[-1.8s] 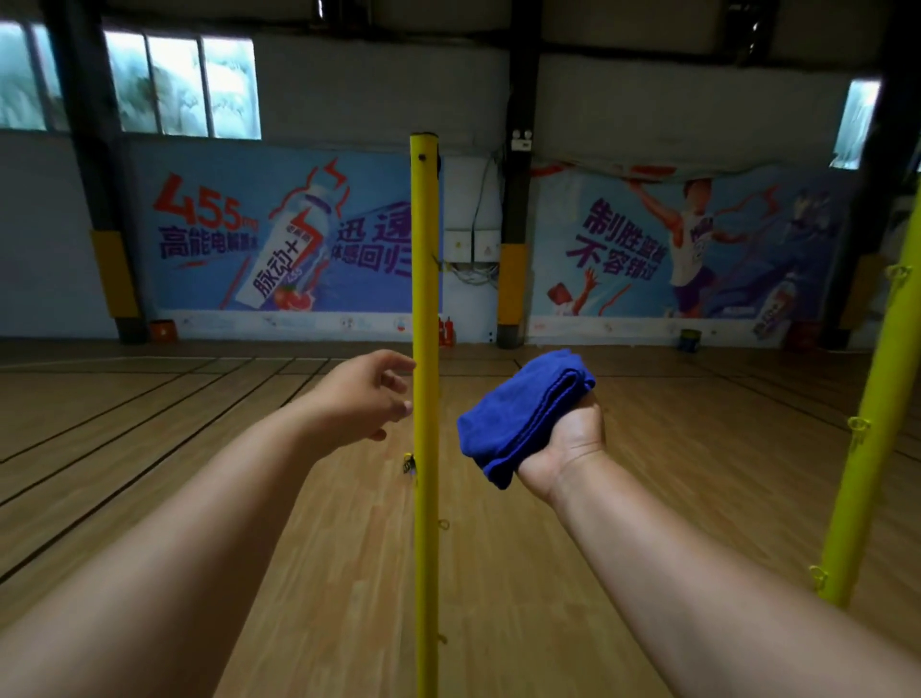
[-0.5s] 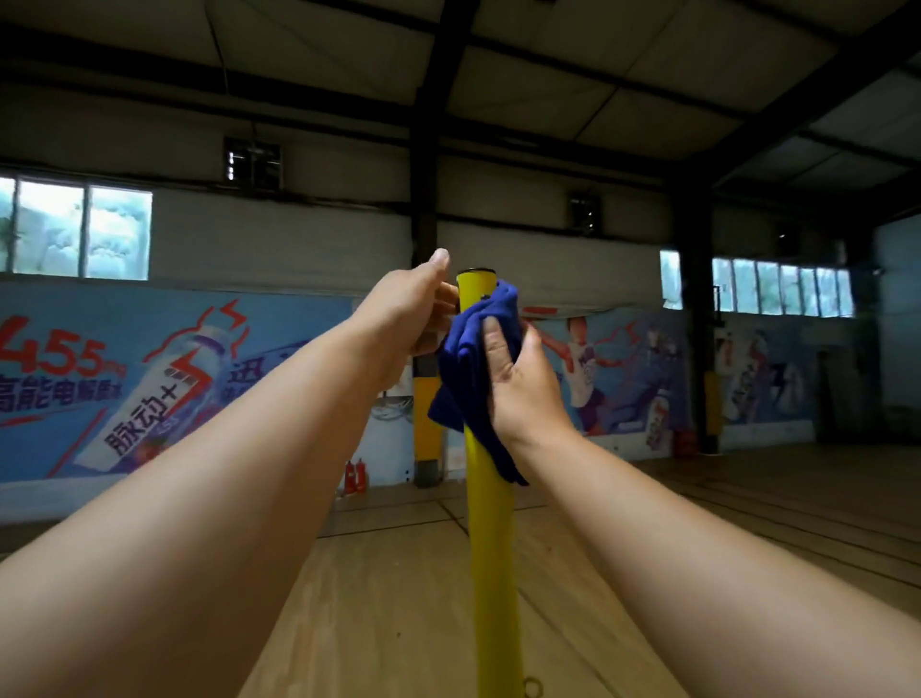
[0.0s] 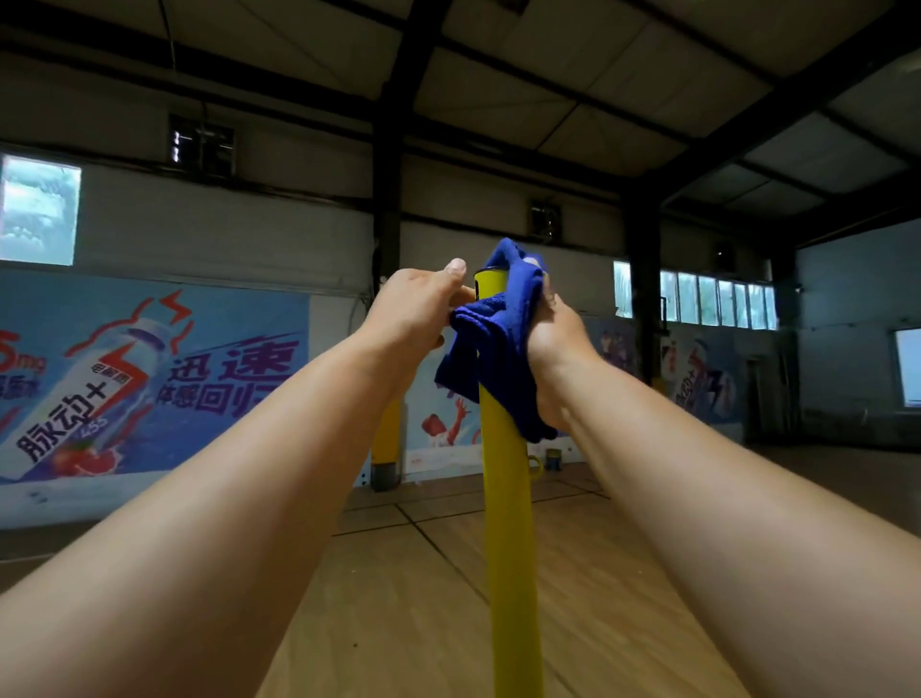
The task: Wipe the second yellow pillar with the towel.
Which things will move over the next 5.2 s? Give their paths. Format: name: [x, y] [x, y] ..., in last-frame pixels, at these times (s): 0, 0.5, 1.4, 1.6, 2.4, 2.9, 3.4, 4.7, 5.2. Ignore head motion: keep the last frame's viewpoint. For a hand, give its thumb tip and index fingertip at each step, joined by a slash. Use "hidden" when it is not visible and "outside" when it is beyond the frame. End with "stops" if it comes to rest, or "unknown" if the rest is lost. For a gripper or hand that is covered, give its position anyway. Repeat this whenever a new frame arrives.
blue towel: [501, 338] [538, 434] [543, 432] [542, 387] [502, 512] [489, 437] [503, 522] [538, 620] [516, 567]
left hand: [462, 261]/[476, 300] [511, 261]/[503, 295] [503, 271]/[510, 309] [500, 276]/[499, 304] [488, 290]/[497, 314] [488, 285]/[488, 309] [505, 313]/[507, 328] [527, 354]/[506, 338] [524, 358]/[499, 341]
right hand: [525, 259]/[492, 296] [524, 399]/[525, 398] [487, 393]/[438, 425] [494, 325]/[478, 355] [503, 467]/[517, 470] [488, 370]/[511, 394] [491, 479]/[516, 482] [570, 570]/[460, 580] [521, 496]/[455, 502]

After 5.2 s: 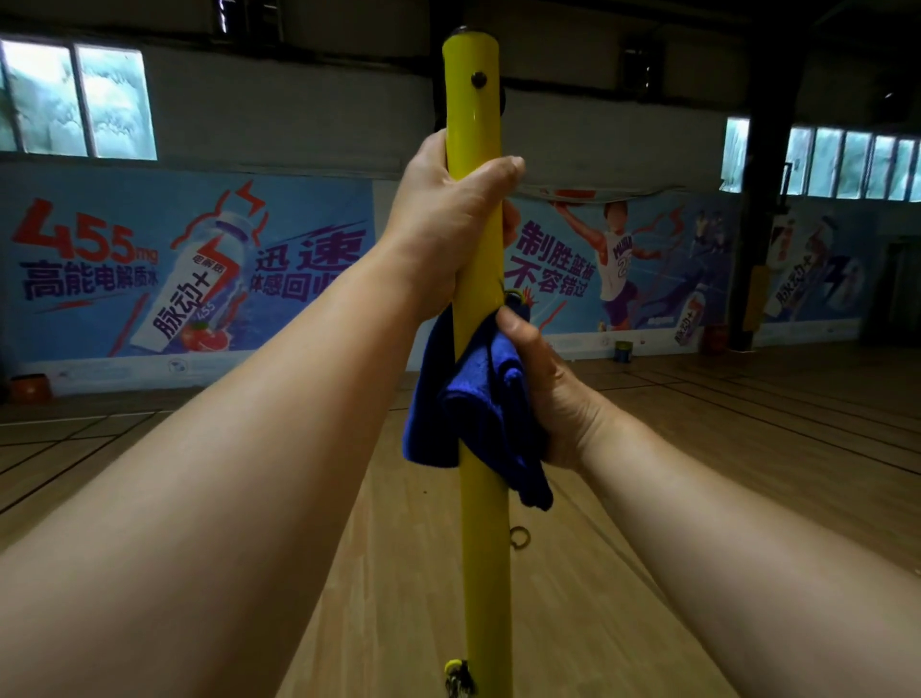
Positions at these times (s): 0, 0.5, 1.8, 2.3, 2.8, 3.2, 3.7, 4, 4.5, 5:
blue towel: [482, 403] [506, 457] [474, 487] [499, 509] [516, 444] [500, 558] [490, 491] [497, 557] [499, 557] [513, 514]
left hand: [513, 167]/[488, 150] [516, 165]/[496, 152] [521, 252]/[502, 243] [523, 244]/[504, 246] [510, 254]/[499, 269] [506, 256]/[496, 271] [508, 336]/[500, 335] stops
right hand: [480, 322]/[430, 340] [505, 379]/[466, 421] [471, 409]/[461, 430] [527, 440]/[507, 500] [510, 343]/[528, 411] [519, 481]/[516, 541] [522, 392]/[497, 459] [516, 464]/[511, 535] [531, 466]/[508, 526] [477, 445]/[444, 492]

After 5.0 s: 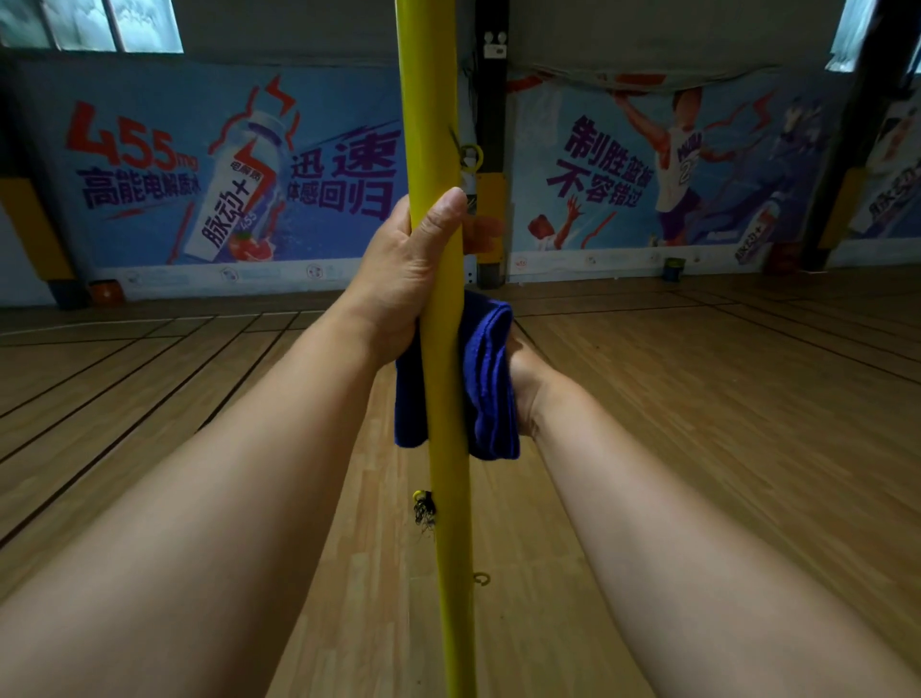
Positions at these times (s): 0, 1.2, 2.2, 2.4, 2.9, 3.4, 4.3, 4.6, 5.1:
blue towel: [481, 377] [445, 374] [459, 367] [455, 394] [454, 438] [449, 457] [455, 439] [453, 467] [456, 470]
left hand: [463, 191]/[460, 197] [466, 205]/[468, 202] [469, 205]/[469, 212] [480, 230]/[469, 229] [486, 258]/[465, 255] [489, 317]/[469, 309] [486, 318]/[466, 309] [481, 318]/[464, 310] [488, 332]/[463, 323]
right hand: [452, 316]/[418, 354] [484, 318]/[464, 382] [447, 403]/[503, 365] [413, 398]/[496, 389] [419, 425]/[480, 415] [410, 446]/[455, 431] [412, 438]/[465, 429] [413, 465]/[462, 456] [409, 463]/[455, 451]

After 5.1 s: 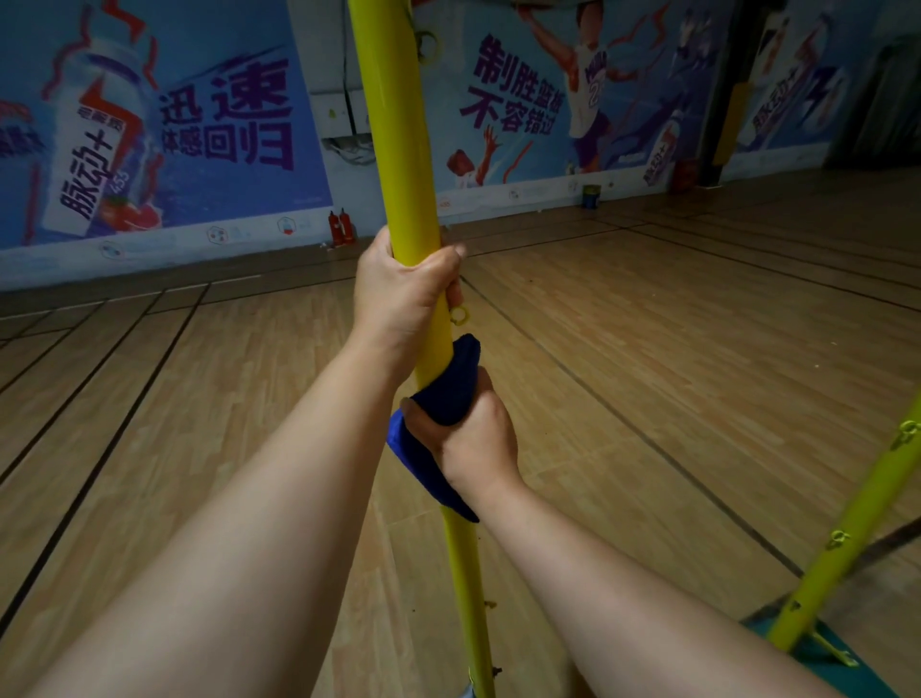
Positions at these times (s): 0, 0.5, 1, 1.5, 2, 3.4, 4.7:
blue towel: [443, 402] [444, 424] [446, 441] [445, 431] [457, 491] [463, 499] [466, 528]
left hand: [459, 252]/[432, 246] [461, 266]/[435, 257] [468, 302]/[440, 285] [470, 311]/[443, 297] [474, 321]/[452, 314] [465, 360]/[458, 355] [477, 402]/[465, 399]
right hand: [396, 402]/[438, 384] [407, 427]/[433, 404] [412, 446]/[436, 420] [397, 445]/[454, 411] [418, 503]/[460, 480] [425, 511]/[462, 485] [427, 542]/[456, 507]

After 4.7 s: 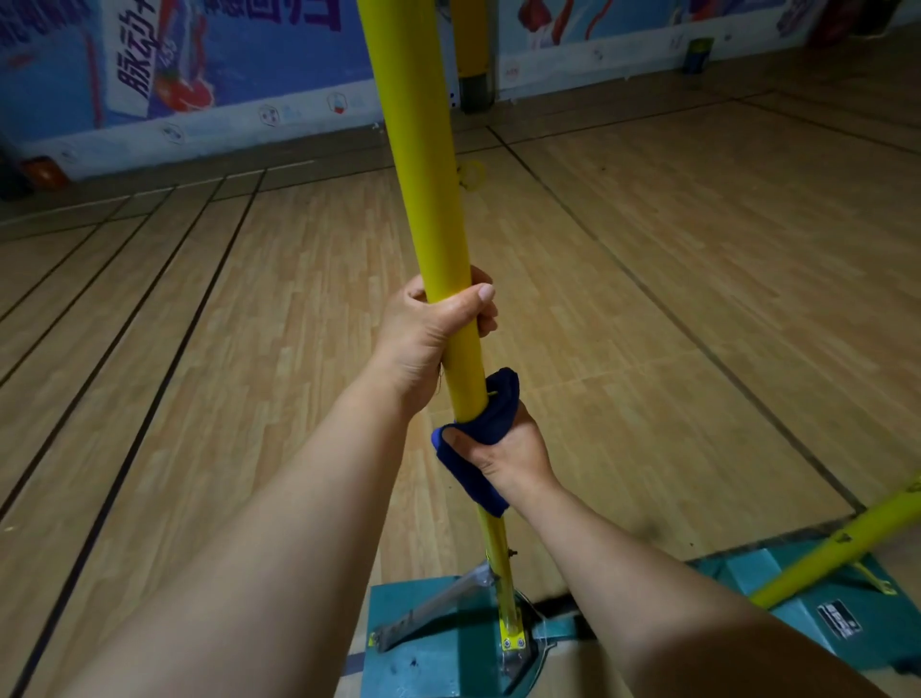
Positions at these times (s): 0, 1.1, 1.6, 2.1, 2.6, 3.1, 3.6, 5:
blue towel: [482, 429] [479, 438] [477, 440] [481, 463] [484, 458] [480, 443] [483, 468] [488, 474]
left hand: [495, 293]/[483, 289] [492, 295]/[481, 283] [493, 305]/[483, 292] [486, 308]/[480, 301] [506, 367]/[489, 356] [501, 373]/[486, 360] [504, 381]/[490, 369] [501, 430]/[490, 404]
right hand: [440, 438]/[475, 407] [441, 451]/[467, 416] [447, 463]/[467, 430] [451, 484]/[468, 440] [439, 462]/[474, 427] [436, 451]/[470, 411] [445, 473]/[475, 445] [449, 476]/[472, 441]

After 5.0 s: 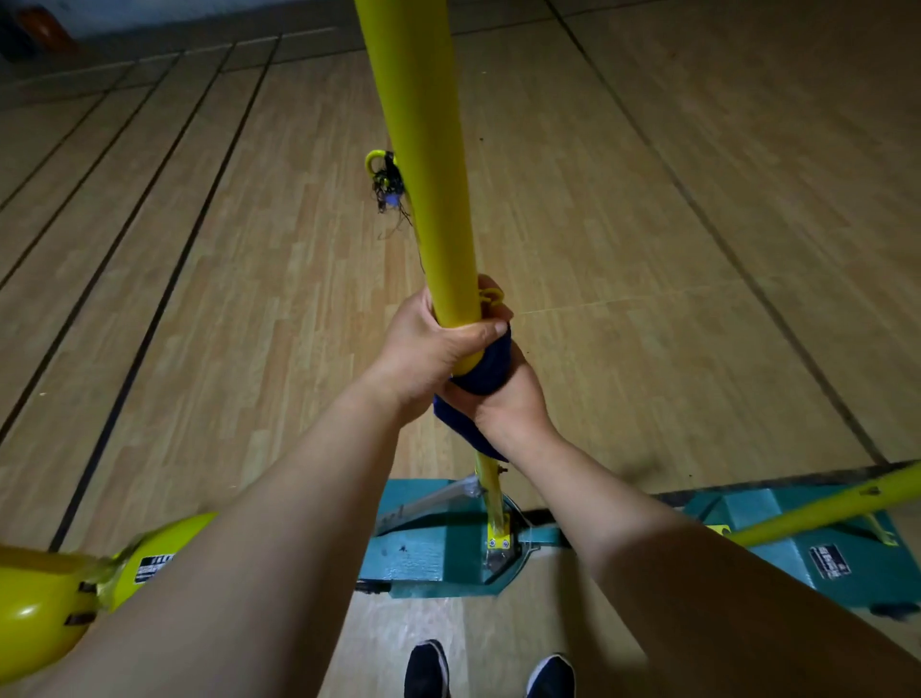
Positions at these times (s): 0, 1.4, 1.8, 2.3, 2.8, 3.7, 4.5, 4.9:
blue towel: [479, 383] [473, 403] [478, 404] [487, 413] [483, 422] [486, 425] stops
left hand: [498, 332]/[488, 301] [505, 358]/[492, 333] [500, 374]/[494, 349] [494, 381]/[495, 346] [491, 385]/[495, 348] [492, 382]/[497, 349] [496, 388]/[493, 374] [498, 385]/[494, 367]
right hand: [433, 380]/[466, 345] [449, 394]/[457, 372] [458, 421]/[467, 370] [474, 431]/[484, 386] [467, 432]/[480, 392] [467, 435]/[482, 396] [481, 427]/[480, 403] [478, 431]/[476, 403]

